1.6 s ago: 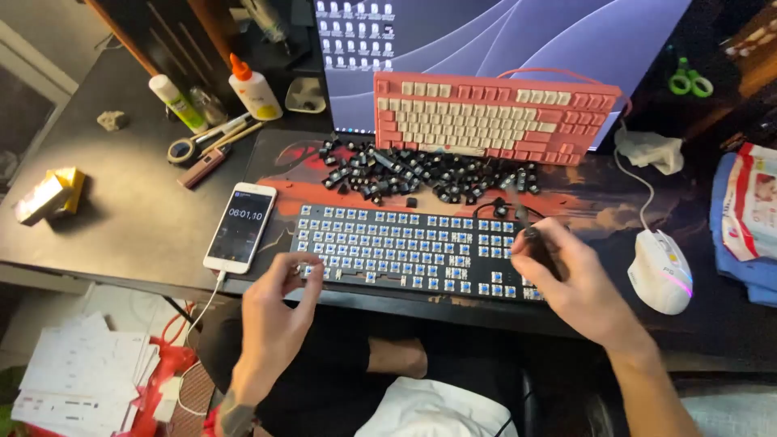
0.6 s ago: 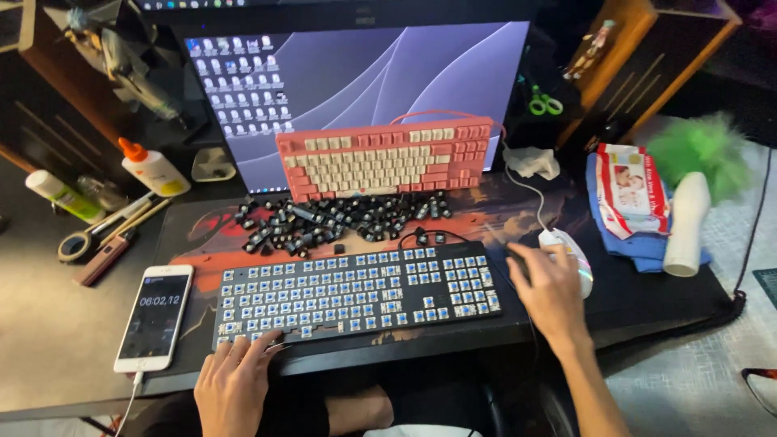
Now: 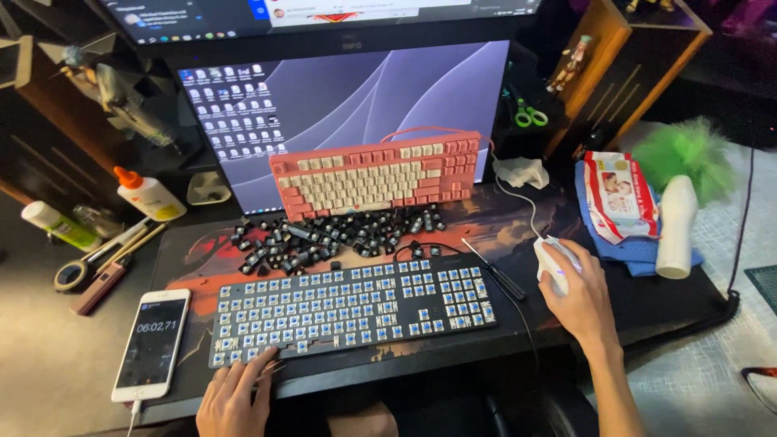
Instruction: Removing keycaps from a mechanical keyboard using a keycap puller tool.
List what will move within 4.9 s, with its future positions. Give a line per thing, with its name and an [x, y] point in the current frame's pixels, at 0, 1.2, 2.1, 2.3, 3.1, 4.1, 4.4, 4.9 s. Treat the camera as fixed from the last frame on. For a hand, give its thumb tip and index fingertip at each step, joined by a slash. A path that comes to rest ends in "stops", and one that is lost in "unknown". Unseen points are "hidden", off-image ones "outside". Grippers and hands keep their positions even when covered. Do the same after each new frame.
right hand: [546, 277]/[544, 247] [546, 278]/[544, 246] [549, 283]/[545, 251] [550, 282]/[546, 252] [485, 259]/[478, 238] [377, 221]/[367, 191] [394, 222]/[389, 191] [408, 223]/[410, 193]

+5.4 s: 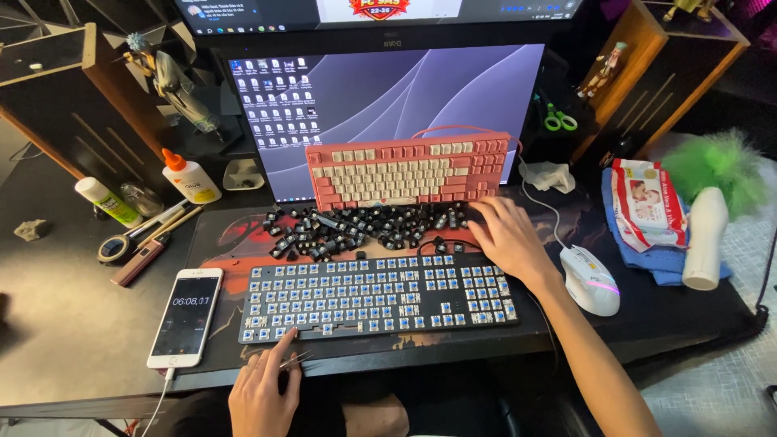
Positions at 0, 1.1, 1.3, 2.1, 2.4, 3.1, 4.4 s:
black-handled screwdriver: [519, 267] [519, 267] [519, 267] [519, 267] [519, 267] [377, 314] [307, 313]
wire keycap puller: [290, 361] [289, 364] [290, 363] [282, 358] [279, 356] [296, 357] [303, 350]
left hand: [290, 363]/[292, 329] [289, 363]/[292, 331] [290, 362]/[292, 330] [279, 362]/[272, 352] [284, 359]/[278, 350] [297, 365]/[293, 353] [299, 362]/[295, 347]
right hand: [471, 225]/[471, 205] [566, 277]/[567, 252] [567, 277]/[567, 252] [572, 279]/[569, 254] [529, 300]/[535, 281] [398, 307]/[393, 297] [320, 317]/[320, 306]

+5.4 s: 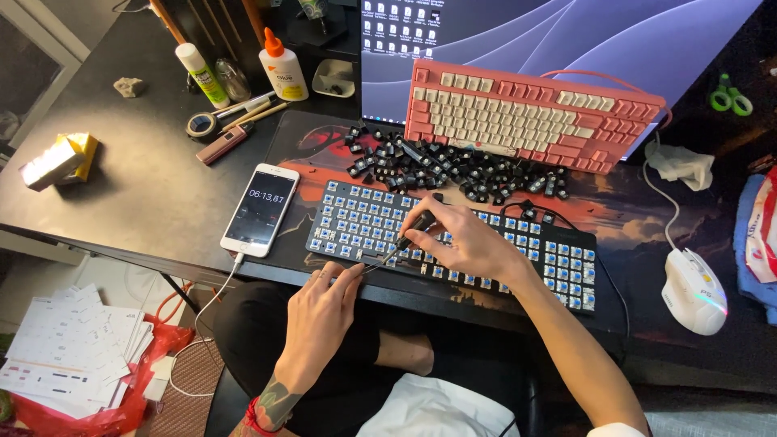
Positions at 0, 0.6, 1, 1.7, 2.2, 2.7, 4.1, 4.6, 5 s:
black-handled screwdriver: [410, 232] [387, 253] hidden hidden hidden hidden hidden hidden hidden
right hand: [409, 237]/[405, 230] [390, 260]/[400, 252] [410, 254]/[392, 253] [391, 249]/[388, 256] [387, 254]/[394, 255] [404, 235]/[407, 238] [402, 252]/[407, 242] [403, 254]/[401, 246] [396, 256]/[395, 246]

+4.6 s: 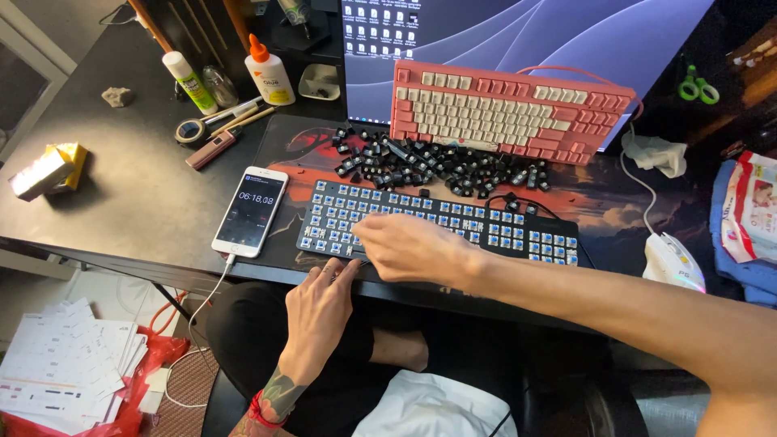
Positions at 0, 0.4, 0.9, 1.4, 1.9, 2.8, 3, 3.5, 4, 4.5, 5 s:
right hand: [392, 249]/[391, 241] [386, 251]/[385, 242] [393, 244]/[404, 242] [376, 239]/[383, 239] [385, 231]/[397, 237] [397, 236]/[380, 247] [392, 244]/[386, 236] [384, 245]/[382, 240] [393, 250]/[394, 242] [379, 256]/[379, 250] [382, 258]/[381, 251]

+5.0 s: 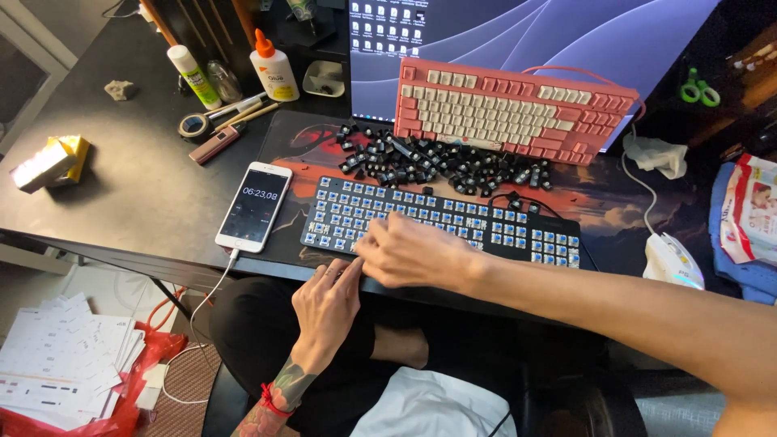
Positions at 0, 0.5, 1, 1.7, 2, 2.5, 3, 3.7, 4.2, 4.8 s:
right hand: [386, 256]/[385, 249] [386, 243]/[386, 235] [394, 232]/[387, 225] [389, 240]/[390, 224] [352, 229]/[388, 214] [375, 227]/[396, 214] [378, 242]/[382, 233] [389, 247]/[381, 234] [368, 262]/[381, 233] [373, 240]/[377, 226]

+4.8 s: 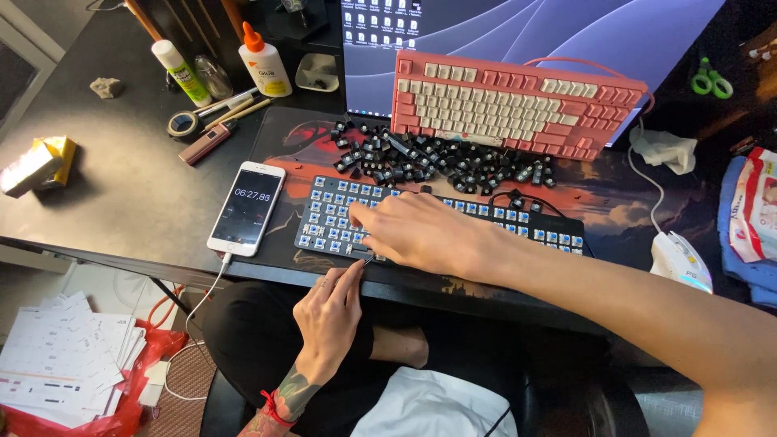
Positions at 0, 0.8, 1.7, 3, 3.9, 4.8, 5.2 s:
right hand: [368, 245]/[371, 230] [394, 231]/[399, 237] [383, 232]/[395, 240] [388, 246]/[376, 234] [387, 252]/[374, 235] [386, 251]/[367, 238] [394, 229]/[373, 221]

